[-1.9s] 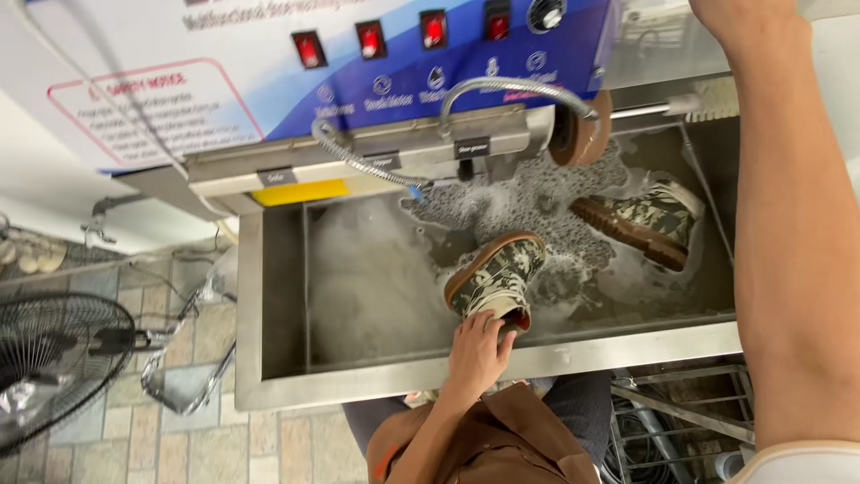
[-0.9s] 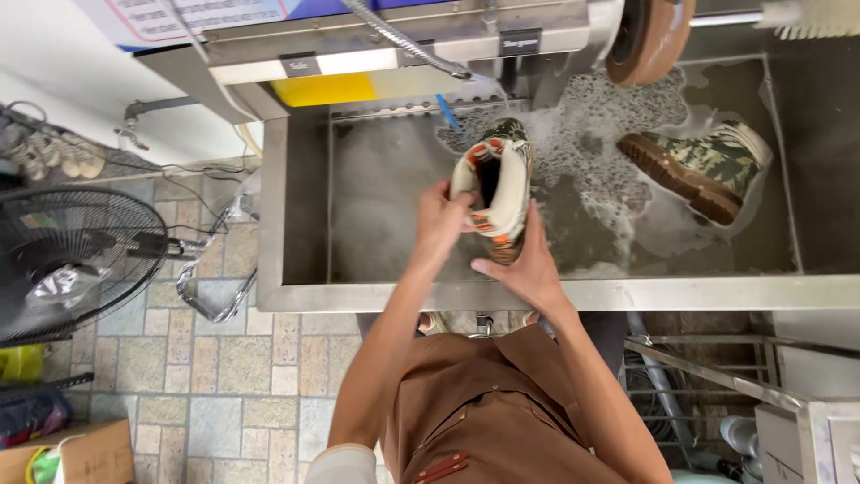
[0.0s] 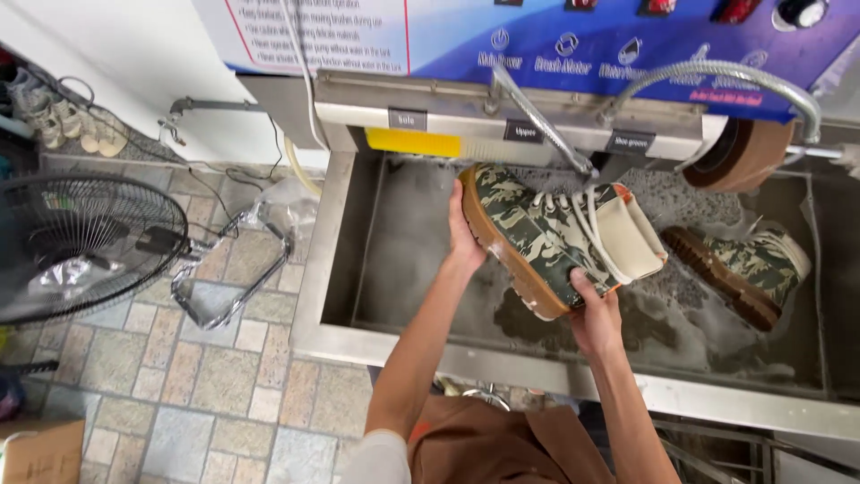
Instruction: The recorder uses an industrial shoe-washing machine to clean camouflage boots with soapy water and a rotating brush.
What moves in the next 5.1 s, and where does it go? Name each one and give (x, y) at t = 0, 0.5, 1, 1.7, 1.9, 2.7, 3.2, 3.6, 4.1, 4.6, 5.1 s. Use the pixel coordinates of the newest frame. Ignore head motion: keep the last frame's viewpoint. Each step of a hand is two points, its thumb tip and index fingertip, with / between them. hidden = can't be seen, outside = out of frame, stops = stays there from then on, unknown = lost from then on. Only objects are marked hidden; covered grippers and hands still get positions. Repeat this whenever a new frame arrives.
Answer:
camouflage boot with cream collar and brown sole: (554, 242) (557, 227) (549, 222) (528, 212) (521, 210) (501, 261) (508, 271) (522, 299) (524, 304) (541, 285) (545, 256)
left hand: (453, 187)/(488, 182) (451, 174)/(487, 181) (449, 170)/(479, 175) (436, 168)/(473, 170) (437, 169)/(475, 177) (428, 223)/(456, 215) (449, 255)/(478, 250) (512, 314)/(488, 276) (470, 339)/(491, 300) (507, 321)/(530, 278) (506, 251)/(512, 235)
right hand: (577, 276)/(578, 258) (554, 282)/(565, 261) (547, 274)/(551, 256) (521, 247)/(525, 231) (507, 244)/(518, 228) (535, 306)/(560, 293) (535, 382)/(554, 361) (553, 387)/(563, 376) (569, 321)/(545, 299) (580, 295)/(547, 288) (572, 278)/(547, 270)

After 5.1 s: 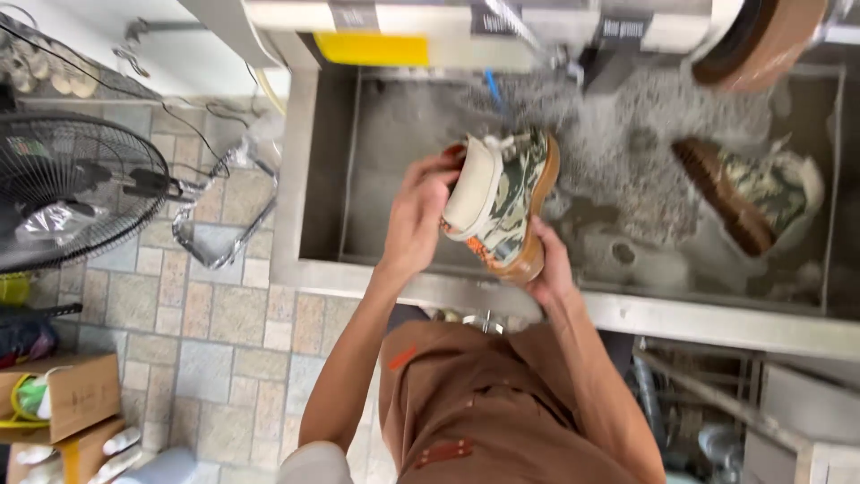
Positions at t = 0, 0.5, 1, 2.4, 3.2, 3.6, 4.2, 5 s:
camouflage boot with cream collar and brown sole: (503, 202) (497, 163) (514, 160) (497, 160) (507, 148) (492, 143) (518, 149) (498, 153)
left hand: (452, 195)/(459, 177) (466, 113)/(468, 109) (488, 109)/(489, 104) (485, 133)/(479, 111) (484, 108)/(478, 99) (464, 105)/(457, 92) (488, 112)/(483, 100) (470, 115)/(464, 105)
right hand: (536, 225)/(512, 217) (520, 177)/(491, 175) (540, 174)/(515, 168) (539, 175)/(502, 177) (552, 157)/(516, 155) (540, 142)/(500, 147) (568, 153)/(529, 154) (546, 157)/(505, 161)

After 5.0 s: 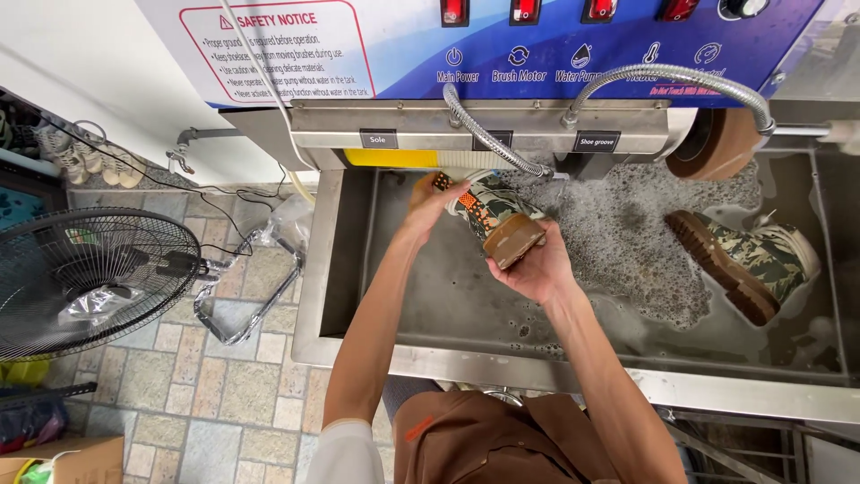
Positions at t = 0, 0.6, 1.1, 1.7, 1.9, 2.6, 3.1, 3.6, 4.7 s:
camouflage boot with cream collar and brown sole: (494, 218) (522, 219) (497, 217) (497, 215) (490, 229) (538, 281) (528, 267) (509, 232) (510, 213)
left hand: (468, 187)/(462, 177) (491, 191)/(483, 180) (468, 184)/(461, 173) (470, 187)/(461, 176) (464, 213)/(454, 202) (495, 338)/(489, 298) (476, 290)/(491, 279) (484, 228)/(481, 203) (480, 183)/(475, 179)
right hand: (538, 220)/(502, 224) (565, 225)/(528, 229) (541, 221)/(504, 227) (546, 226)/(509, 231) (534, 246)/(497, 250) (570, 335)/(545, 304) (579, 310)/(547, 292) (555, 247)/(520, 245) (555, 213)/(517, 216)

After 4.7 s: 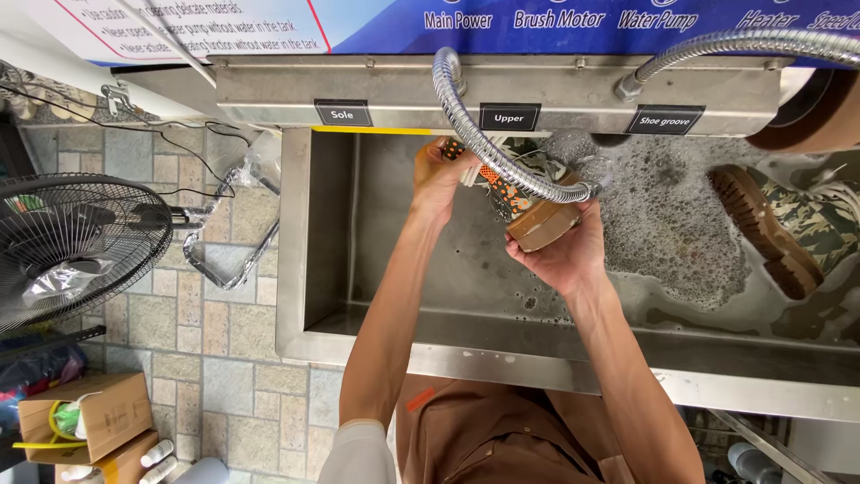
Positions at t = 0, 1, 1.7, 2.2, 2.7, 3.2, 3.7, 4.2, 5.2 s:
camouflage boot with cream collar and brown sole: (521, 192) (509, 193) (527, 197) (516, 218) (547, 249) (577, 250) (533, 282) (508, 234) (530, 230)
left hand: (483, 152)/(477, 146) (469, 155)/(454, 137) (478, 164)/(470, 138) (474, 221)/(468, 190) (504, 307)/(494, 287) (496, 314)/(497, 283) (521, 305)/(504, 261) (505, 195)/(495, 171) (483, 174)/(492, 135)
right hand: (579, 195)/(530, 194) (561, 203)/(516, 202) (581, 217)/(531, 213) (575, 243)/(530, 236) (601, 295)/(555, 262) (603, 309)/(567, 293) (584, 296)/(526, 313) (587, 282)/(553, 234) (595, 208)/(565, 201)

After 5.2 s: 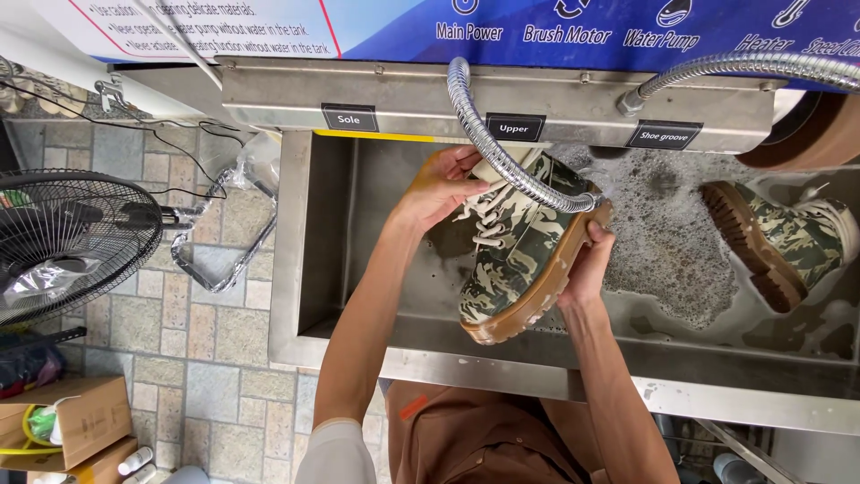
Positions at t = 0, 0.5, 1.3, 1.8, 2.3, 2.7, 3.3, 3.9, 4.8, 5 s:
camouflage boot with cream collar and brown sole: (529, 245) (529, 243) (529, 240) (527, 231) (532, 242) (533, 242) (519, 231) (528, 233) (541, 233) (546, 232)
left hand: (486, 188)/(495, 148) (497, 177)/(503, 168) (503, 174)/(504, 166) (489, 164)/(490, 160) (490, 178)/(490, 165) (495, 185)/(498, 168) (488, 163)/(488, 162) (478, 162)/(472, 158) (484, 162)/(483, 153) (491, 163)/(487, 141)
right hand: (594, 225)/(565, 216) (597, 216)/(563, 208) (603, 218)/(566, 208) (617, 205)/(565, 192) (608, 215)/(568, 204) (606, 220)/(566, 210) (597, 215)/(551, 213) (603, 210)/(557, 207) (606, 213)/(568, 204) (609, 215)/(577, 206)

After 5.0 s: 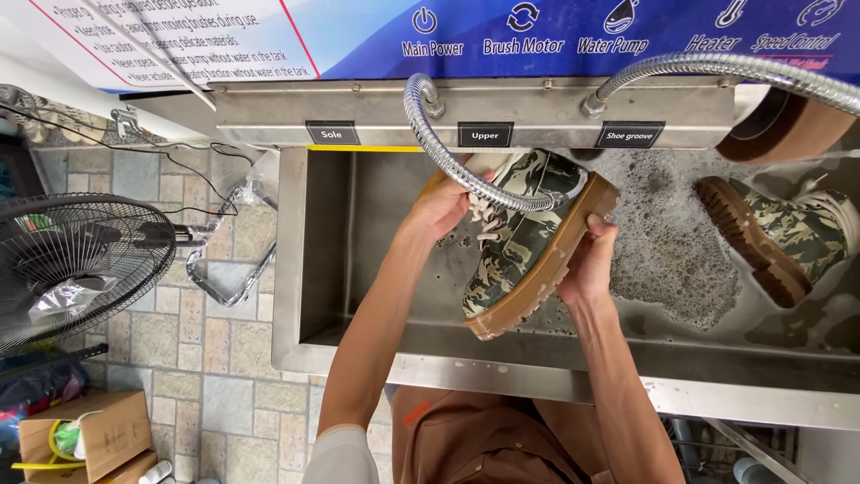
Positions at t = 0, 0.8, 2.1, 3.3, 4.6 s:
camouflage boot with cream collar and brown sole: (535, 238) (528, 238) (557, 260) (594, 271) (531, 339)
left hand: (479, 174)/(475, 153) (477, 172)/(478, 159) (510, 242)/(519, 213) (560, 185)/(573, 169) (537, 405)/(540, 393)
right hand: (592, 218)/(565, 212) (569, 232)/(576, 199) (564, 313)/(601, 241) (642, 303)/(641, 274) (615, 350)/(603, 331)

